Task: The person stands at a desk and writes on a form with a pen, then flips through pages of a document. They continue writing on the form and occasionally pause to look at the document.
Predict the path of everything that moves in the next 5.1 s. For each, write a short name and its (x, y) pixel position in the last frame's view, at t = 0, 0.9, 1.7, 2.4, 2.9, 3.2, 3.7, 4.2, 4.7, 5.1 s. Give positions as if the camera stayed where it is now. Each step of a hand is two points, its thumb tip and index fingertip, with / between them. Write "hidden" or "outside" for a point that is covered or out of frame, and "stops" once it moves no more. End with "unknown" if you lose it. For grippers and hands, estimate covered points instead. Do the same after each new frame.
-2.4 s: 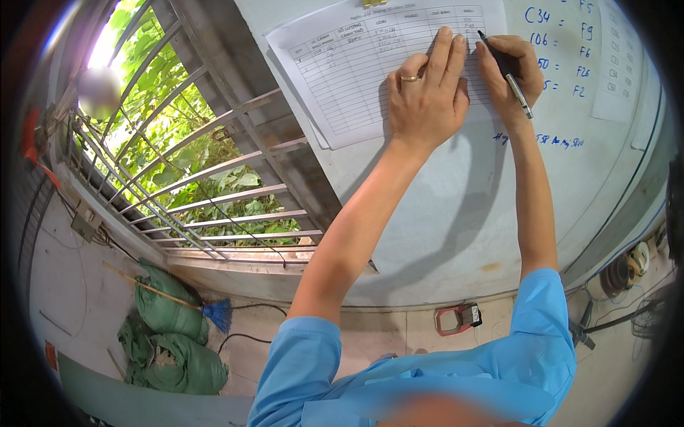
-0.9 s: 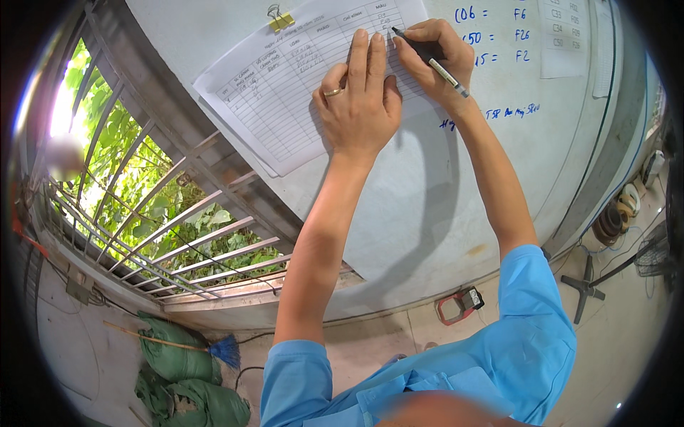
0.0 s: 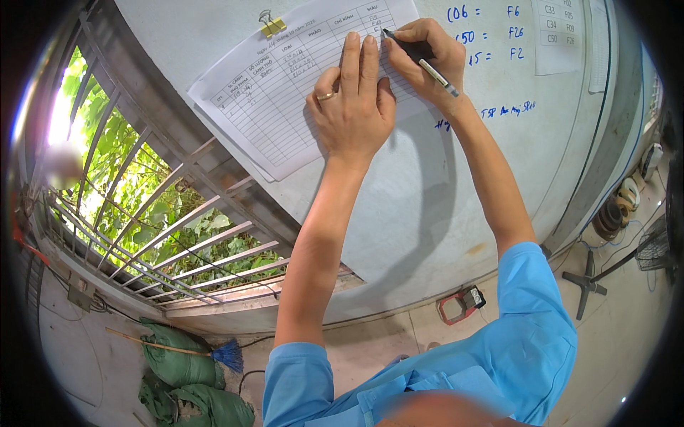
black and white pen: (421, 62) (424, 61) (438, 58) (418, 70) (421, 68) (424, 70) (425, 68) (440, 64) (456, 53) (459, 57)
left hand: (376, 84)/(370, 44) (374, 86)/(370, 44) (379, 84)/(373, 45) (377, 81)/(371, 43) (377, 83)/(371, 45) (377, 84)/(370, 45) (375, 87)/(371, 46) (380, 83)/(372, 46) (304, 118)/(290, 83) (252, 92)/(214, 67)
right hand: (384, 43)/(401, 39) (389, 40)/(405, 36) (398, 40)/(412, 35) (382, 52)/(398, 45) (386, 48)/(402, 43) (386, 48)/(403, 43) (390, 47)/(405, 43) (404, 44)/(418, 38) (423, 32)/(426, 28) (429, 30)/(430, 16)

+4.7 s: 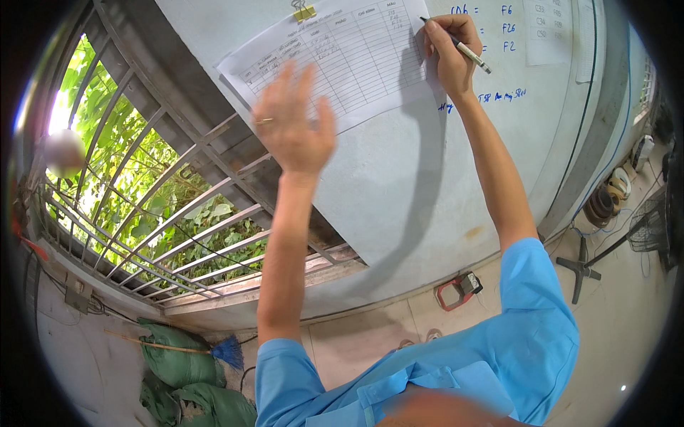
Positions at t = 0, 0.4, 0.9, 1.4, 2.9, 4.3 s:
black and white pen: (457, 45) (459, 49) (455, 53) (452, 57) (354, 147) (357, 129)
left hand: (322, 98)/(313, 65) (272, 74)/(237, 48) (278, 75)/(265, 49) (282, 75)/(271, 49) (274, 78)/(275, 49) (271, 78)/(268, 49)
right hand: (429, 26)/(431, 23) (433, 25)/(434, 12) (428, 35)/(436, 13) (426, 43)/(434, 18) (318, 132)/(326, 116) (346, 126)/(331, 109)

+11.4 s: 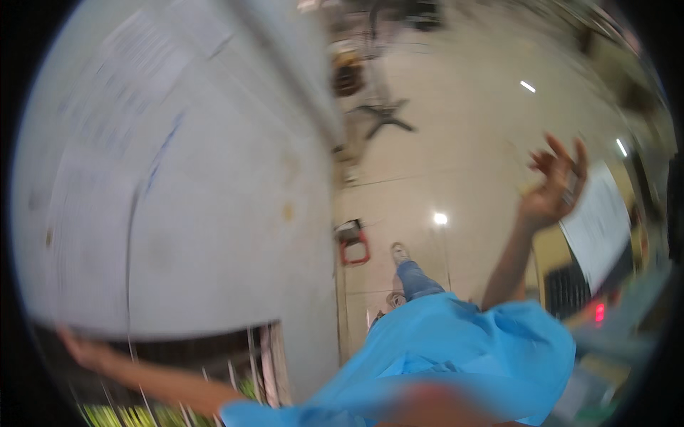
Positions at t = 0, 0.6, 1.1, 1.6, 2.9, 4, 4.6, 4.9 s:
black and white pen: (570, 187) (386, 181) (400, 169) (405, 187) (113, 285) (109, 280) stops
right hand: (561, 167)/(573, 141) (369, 179)/(355, 156) (389, 173)/(385, 157) (381, 182)/(375, 168) (100, 296)/(92, 288) (94, 291)/(92, 283) stops

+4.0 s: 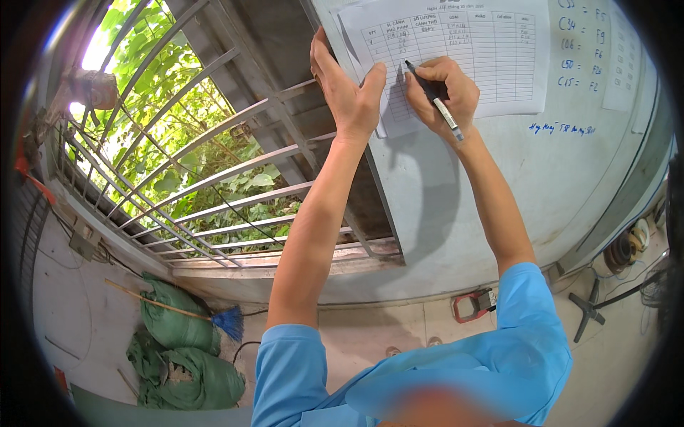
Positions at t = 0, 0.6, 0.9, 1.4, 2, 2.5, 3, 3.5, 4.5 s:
black and white pen: (435, 100) (436, 100) (436, 98) (434, 98) (435, 98) (435, 98) (432, 95) (434, 93) (490, 90)
right hand: (406, 74)/(420, 73) (407, 74)/(422, 73) (407, 74)/(420, 73) (405, 73)/(418, 72) (407, 73)/(420, 73) (406, 73)/(420, 72) (404, 72)/(417, 70) (405, 69)/(420, 68) (462, 63)/(473, 60)

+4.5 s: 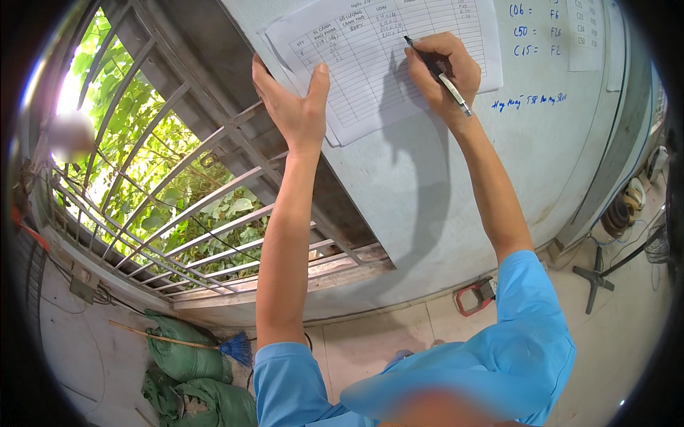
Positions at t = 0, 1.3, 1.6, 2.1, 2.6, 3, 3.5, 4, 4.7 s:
black and white pen: (439, 76) (387, 90) (383, 90) (382, 89) (385, 90) (393, 88) (404, 85) stops
right hand: (405, 54)/(416, 48) (351, 74)/(365, 69) (348, 75)/(359, 68) (351, 74)/(360, 69) (350, 73)/(363, 68) (359, 70)/(371, 66) (367, 64)/(383, 60) (367, 62)/(383, 60) (374, 61)/(390, 59)

